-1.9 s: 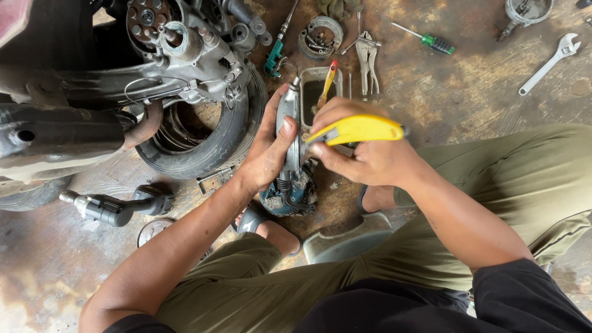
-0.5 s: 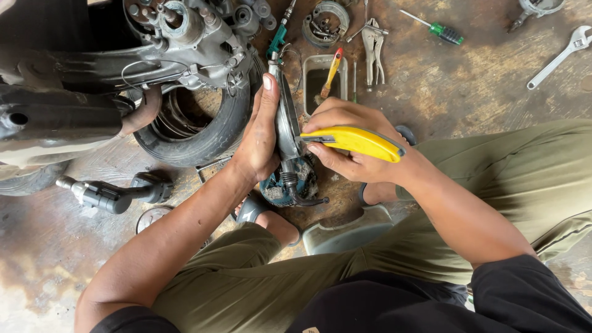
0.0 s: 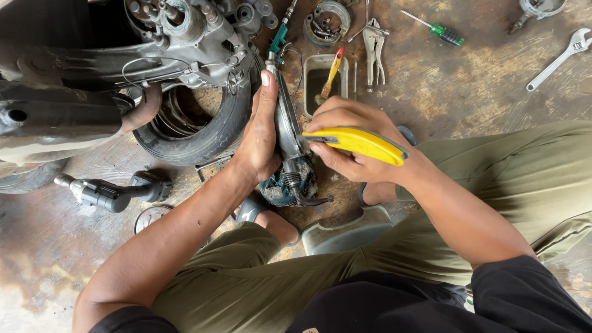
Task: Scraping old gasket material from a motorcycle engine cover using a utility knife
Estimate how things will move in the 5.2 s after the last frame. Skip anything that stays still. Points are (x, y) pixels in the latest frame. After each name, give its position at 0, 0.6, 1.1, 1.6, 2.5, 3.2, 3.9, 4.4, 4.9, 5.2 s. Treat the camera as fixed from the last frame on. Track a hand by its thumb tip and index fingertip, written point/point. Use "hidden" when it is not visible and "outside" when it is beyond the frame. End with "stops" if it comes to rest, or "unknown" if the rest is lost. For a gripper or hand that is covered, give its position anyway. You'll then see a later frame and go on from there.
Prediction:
round metal engine cover with pipe: (285, 120) (279, 117) (275, 115) (272, 113) (278, 109) (277, 105) (270, 100) (268, 103) (268, 105) (265, 99)
yellow utility knife: (356, 142) (349, 171) (344, 171) (337, 171) (362, 162) (368, 145) (404, 114) (391, 122) (384, 134) (382, 134)
left hand: (264, 70)/(267, 79) (272, 76)/(257, 82) (253, 76)/(245, 87) (249, 76)/(241, 85) (231, 63)/(280, 98) (214, 78)/(285, 86) (191, 88)/(259, 62) (186, 98)/(247, 65) (190, 105)/(248, 69) (187, 104)/(244, 64)
right hand: (317, 143)/(310, 131) (311, 150)/(307, 138) (311, 148)/(305, 137) (308, 150)/(302, 137) (325, 150)/(316, 144) (330, 147)/(323, 137) (355, 133)/(352, 117) (348, 143)/(346, 121) (333, 147)/(340, 131) (328, 140)/(343, 133)

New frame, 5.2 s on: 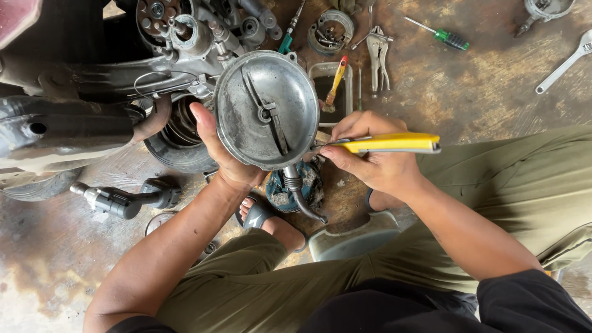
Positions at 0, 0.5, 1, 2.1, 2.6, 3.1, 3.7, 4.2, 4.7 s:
yellow utility knife: (381, 144) (391, 123) (383, 120) (377, 127) (376, 123) (379, 135) (379, 141) (375, 156) (372, 159)
left hand: (191, 118)/(246, 78) (186, 116)/(241, 76) (186, 116)/(240, 75) (177, 116)/(227, 72) (181, 110)/(238, 70) (192, 116)/(247, 77) (195, 114)/(246, 77) (184, 105)/(230, 70) (181, 104)/(244, 73)
right hand: (328, 151)/(343, 144) (339, 133)/(346, 124) (347, 126)/(341, 124) (330, 139)/(332, 126) (335, 147)/(333, 130) (341, 152)/(337, 143) (340, 158)/(335, 152) (332, 155)/(326, 144) (332, 156)/(325, 144)

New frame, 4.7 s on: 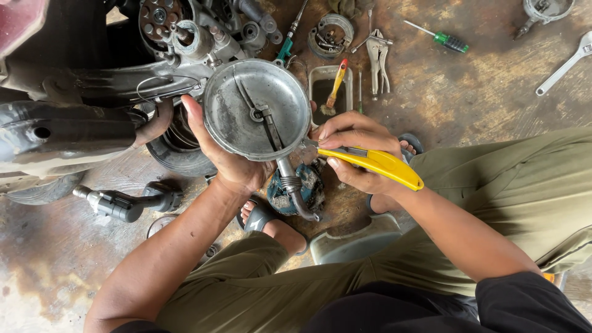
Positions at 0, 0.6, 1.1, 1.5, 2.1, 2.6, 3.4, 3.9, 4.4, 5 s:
round metal engine cover with pipe: (256, 111) (255, 112) (254, 112) (256, 112) (254, 111) (250, 108) (257, 112) (255, 111) (251, 110) (289, 55)
yellow utility knife: (371, 162) (366, 166) (367, 166) (380, 158) (374, 154) (371, 134) (364, 137) (366, 131) (376, 145) (427, 99)
left hand: (179, 108)/(242, 76) (186, 111)/(244, 77) (184, 111)/(247, 79) (178, 110)/(245, 81) (172, 111)/(233, 74) (168, 118)/(226, 72) (175, 118)/(245, 75) (174, 119)/(239, 73) (169, 131)/(224, 82) (223, 87)/(267, 26)
right hand: (331, 158)/(324, 147) (324, 162)/(321, 148) (325, 161)/(321, 145) (334, 159)/(329, 141) (331, 158)/(329, 141) (335, 149)/(328, 130) (340, 158)/(327, 135) (346, 149)/(334, 128) (323, 151)/(325, 138) (365, 97)/(374, 84)

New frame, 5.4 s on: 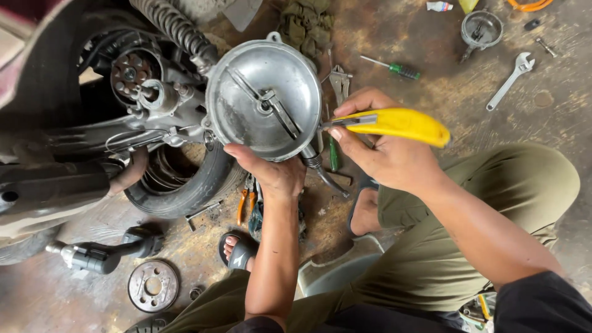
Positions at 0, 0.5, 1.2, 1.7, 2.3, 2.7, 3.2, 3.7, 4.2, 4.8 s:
round metal engine cover with pipe: (264, 101) (273, 101) (270, 103) (273, 100) (274, 101) (275, 103) (264, 116) (264, 121) (262, 113) (268, 112)
yellow utility knife: (390, 123) (393, 118) (386, 119) (383, 114) (383, 114) (403, 121) (368, 171) (360, 184) (363, 181) (373, 175)
left hand: (229, 151)/(248, 98) (220, 144)/(246, 98) (212, 140)/(249, 101) (217, 137)/(246, 100) (218, 137)/(246, 100) (222, 140)/(248, 101) (239, 168)/(241, 122) (240, 172)/(249, 126) (230, 158)/(248, 115) (237, 147)/(263, 112)
right hand: (339, 133)/(343, 113) (341, 143)/(337, 124) (345, 134)/(344, 114) (347, 136)/(343, 116) (350, 143)/(341, 123) (349, 136)/(351, 118) (327, 147)/(335, 137) (327, 143)/(331, 138) (330, 143)/(336, 138) (334, 148)/(347, 137)

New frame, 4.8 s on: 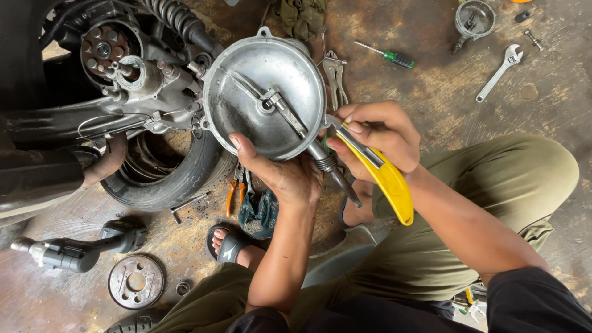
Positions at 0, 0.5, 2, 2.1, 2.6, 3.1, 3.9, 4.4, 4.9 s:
round metal engine cover with pipe: (265, 100) (256, 98) (262, 94) (263, 93) (268, 92) (261, 90) (257, 90) (257, 88) (258, 84)
yellow utility knife: (377, 169) (389, 164) (374, 174) (372, 174) (373, 177) (378, 169) (361, 151) (360, 132) (407, 109)
left hand: (231, 138)/(258, 100) (228, 146)/(240, 99) (224, 129)/(252, 92) (224, 128)/(250, 91) (231, 117)/(242, 94) (225, 121)/(235, 89) (231, 133)/(249, 93) (241, 140)/(260, 93) (228, 122)/(236, 87)
right hand: (336, 140)/(351, 129) (331, 140)/(343, 127) (326, 138)/(338, 133) (326, 137)/(338, 132) (323, 143)/(343, 138) (325, 145)/(347, 131) (329, 121)/(321, 105) (327, 117)/(328, 107) (351, 118)/(355, 103)

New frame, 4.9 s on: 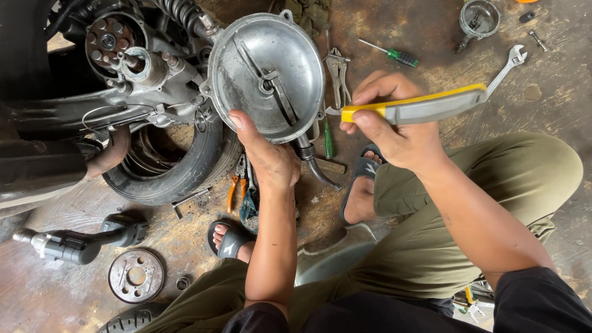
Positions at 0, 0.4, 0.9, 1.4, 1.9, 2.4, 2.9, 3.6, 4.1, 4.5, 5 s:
round metal engine cover with pipe: (266, 80) (271, 80) (284, 82) (281, 81) (273, 82) (265, 84) (271, 85) (272, 85) (275, 88) (276, 87) (280, 89)
yellow utility knife: (413, 106) (405, 109) (414, 86) (419, 120) (392, 149) (394, 129) (404, 100) (393, 94) (401, 97) (405, 96) (410, 96)
left hand: (237, 115)/(243, 83) (234, 119)/(255, 83) (231, 119)/(261, 83) (243, 122)/(262, 82) (240, 129)/(257, 84) (233, 131)/(251, 87) (238, 134)/(255, 87) (235, 130)/(257, 82) (230, 126)/(261, 87) (237, 133)/(264, 89) (248, 139)/(258, 99)
right hand: (358, 114)/(362, 100) (348, 120)/(352, 108) (383, 102)/(366, 104) (357, 130)/(368, 117) (343, 138)/(358, 119) (345, 132)/(356, 113) (359, 125)/(370, 94) (363, 113)/(356, 86) (365, 118)/(361, 94) (362, 124)/(360, 102) (361, 125)/(360, 107)

